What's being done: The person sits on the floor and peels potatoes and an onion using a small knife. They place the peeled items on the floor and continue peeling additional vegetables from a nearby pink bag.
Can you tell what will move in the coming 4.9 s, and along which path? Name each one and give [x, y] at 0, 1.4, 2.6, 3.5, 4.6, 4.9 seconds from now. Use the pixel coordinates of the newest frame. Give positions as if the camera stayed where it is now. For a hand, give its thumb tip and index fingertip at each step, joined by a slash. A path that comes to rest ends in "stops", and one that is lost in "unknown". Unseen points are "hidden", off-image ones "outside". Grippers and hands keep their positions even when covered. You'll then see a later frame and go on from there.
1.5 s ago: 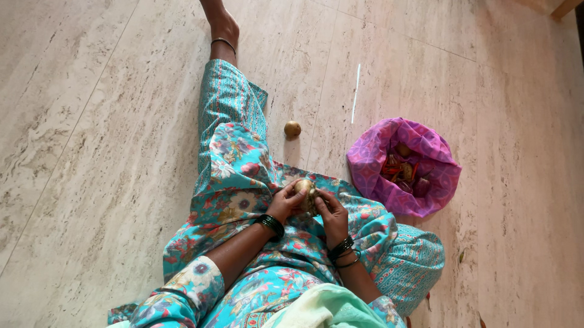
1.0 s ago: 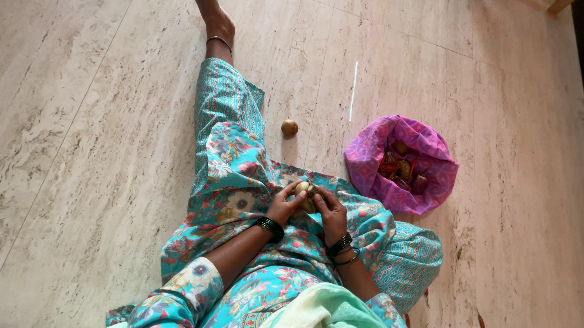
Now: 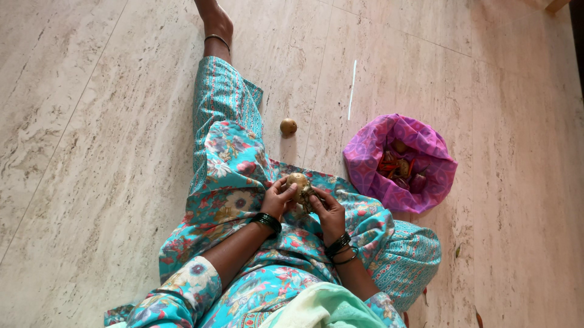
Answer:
large oval potato: [297, 184] [307, 197] [297, 185] [299, 190] [310, 205] [300, 196]
small folded dark checked cloth: [307, 196] [317, 193] [306, 198] [311, 195] [325, 191] [312, 187]
left hand: [293, 185]/[293, 177] [304, 196]/[304, 185] [297, 188]/[296, 178] [297, 188]/[296, 177] [305, 194]/[307, 196] [292, 184]/[298, 189]
right hand: [314, 198]/[312, 189] [323, 194]/[318, 186] [311, 200]/[312, 189] [313, 199]/[313, 187] [326, 195]/[328, 184] [319, 197]/[315, 186]

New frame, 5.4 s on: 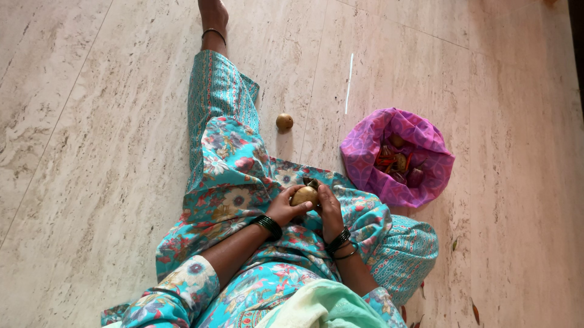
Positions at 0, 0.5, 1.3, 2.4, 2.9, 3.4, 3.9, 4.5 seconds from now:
large oval potato: [305, 198] [296, 196] [297, 190] [294, 186] [305, 198] [290, 183] [303, 196] [293, 184]
small folded dark checked cloth: [313, 186] [303, 187] [307, 185] [304, 186] [313, 185] [300, 188] [311, 185] [301, 189]
left hand: [311, 204]/[306, 188] [309, 204]/[300, 185] [304, 192]/[296, 184] [296, 186]/[292, 177] [307, 200]/[301, 186] [284, 178]/[284, 170] [297, 188]/[302, 184] [286, 178]/[289, 172]
right hand: [323, 188]/[313, 181] [309, 195]/[305, 186] [312, 195]/[310, 181] [307, 197]/[308, 185] [322, 188]/[313, 182] [304, 199]/[304, 187] [318, 190]/[312, 182] [306, 199]/[305, 187]

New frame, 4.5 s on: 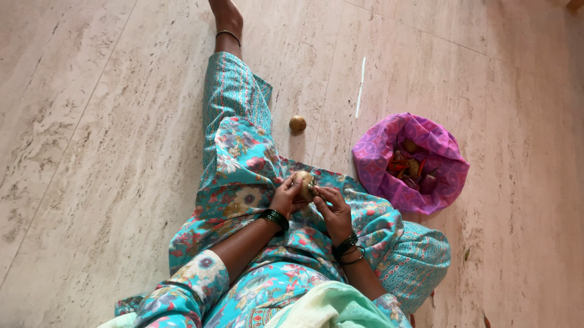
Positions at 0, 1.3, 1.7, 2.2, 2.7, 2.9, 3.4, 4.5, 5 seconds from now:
large oval potato: [304, 185] [304, 196] [307, 202] [299, 195] [300, 196] [300, 197] [300, 196] [304, 203] [297, 151]
small folded dark checked cloth: [312, 190] [317, 194] [318, 197] [313, 202] [312, 201] [311, 202] [310, 201] [315, 193] [317, 190]
left hand: [298, 179]/[301, 173] [303, 185]/[305, 183] [305, 195]/[306, 187] [299, 195]/[298, 179] [297, 194]/[299, 180] [297, 195]/[298, 183] [297, 198]/[297, 181] [302, 201]/[303, 189] [304, 156]/[290, 140]

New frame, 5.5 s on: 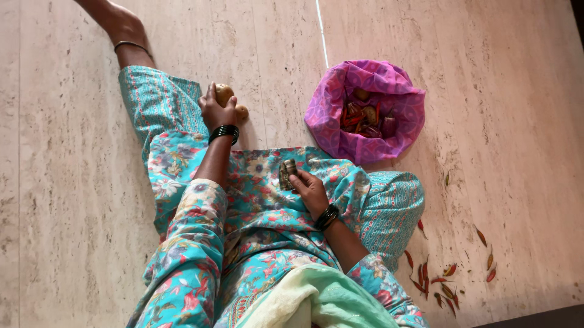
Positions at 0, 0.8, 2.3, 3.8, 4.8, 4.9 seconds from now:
small folded dark checked cloth: [287, 174] [313, 148] [420, 118] [260, 182] [260, 187] [262, 189]
small purple eggplant: [389, 127] [389, 127] [398, 123] [253, 181] stops
left hand: [235, 98]/[212, 82] [255, 104]/[242, 81] [266, 126]/[253, 110] [248, 180]/[251, 176] [252, 183]/[255, 179] [249, 180]/[253, 177]
right hand: [292, 177]/[287, 173] [316, 154]/[315, 146] [411, 120]/[414, 114] [264, 189]/[262, 176] stops

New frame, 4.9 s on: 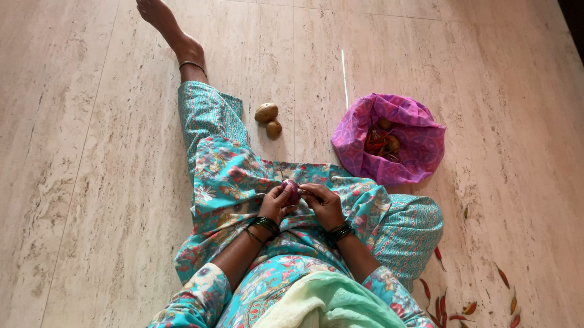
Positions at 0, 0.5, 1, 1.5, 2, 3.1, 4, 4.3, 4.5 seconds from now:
small folded dark checked cloth: [302, 192] [298, 188] [306, 188] [293, 191] [306, 188] [290, 193] [296, 191] [303, 190] [292, 195]
small purple eggplant: [291, 192] [295, 197] [301, 201] [287, 189] [302, 200] [283, 190] [289, 193] [294, 195] [281, 189]
left hand: [288, 187]/[291, 187] [293, 193]/[295, 191] [299, 198]/[300, 194] [284, 186]/[287, 185] [298, 197]/[300, 192] [281, 187]/[284, 182] [282, 186]/[288, 185] [287, 190]/[290, 185] [278, 186]/[280, 179]

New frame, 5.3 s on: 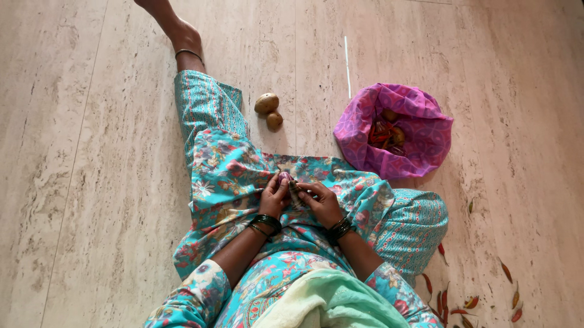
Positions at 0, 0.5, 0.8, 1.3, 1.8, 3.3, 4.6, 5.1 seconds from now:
small folded dark checked cloth: [294, 190] [301, 189] [297, 192] [295, 191] [308, 187] [301, 185] [305, 184] [296, 191]
small purple eggplant: [284, 182] [293, 190] [288, 187] [283, 184] [302, 201] [289, 192] [301, 198] [288, 186]
left hand: [284, 180]/[284, 171] [289, 187]/[289, 176] [285, 185]/[288, 177] [280, 185]/[279, 174] [299, 196]/[300, 184] [295, 193]/[291, 181] [297, 193]/[298, 184] [286, 185]/[289, 178]
right hand: [302, 194]/[299, 184] [308, 191]/[305, 183] [304, 195]/[301, 186] [303, 196]/[300, 186] [313, 188]/[310, 181] [304, 194]/[303, 182] [310, 190]/[309, 182] [303, 196]/[301, 186]

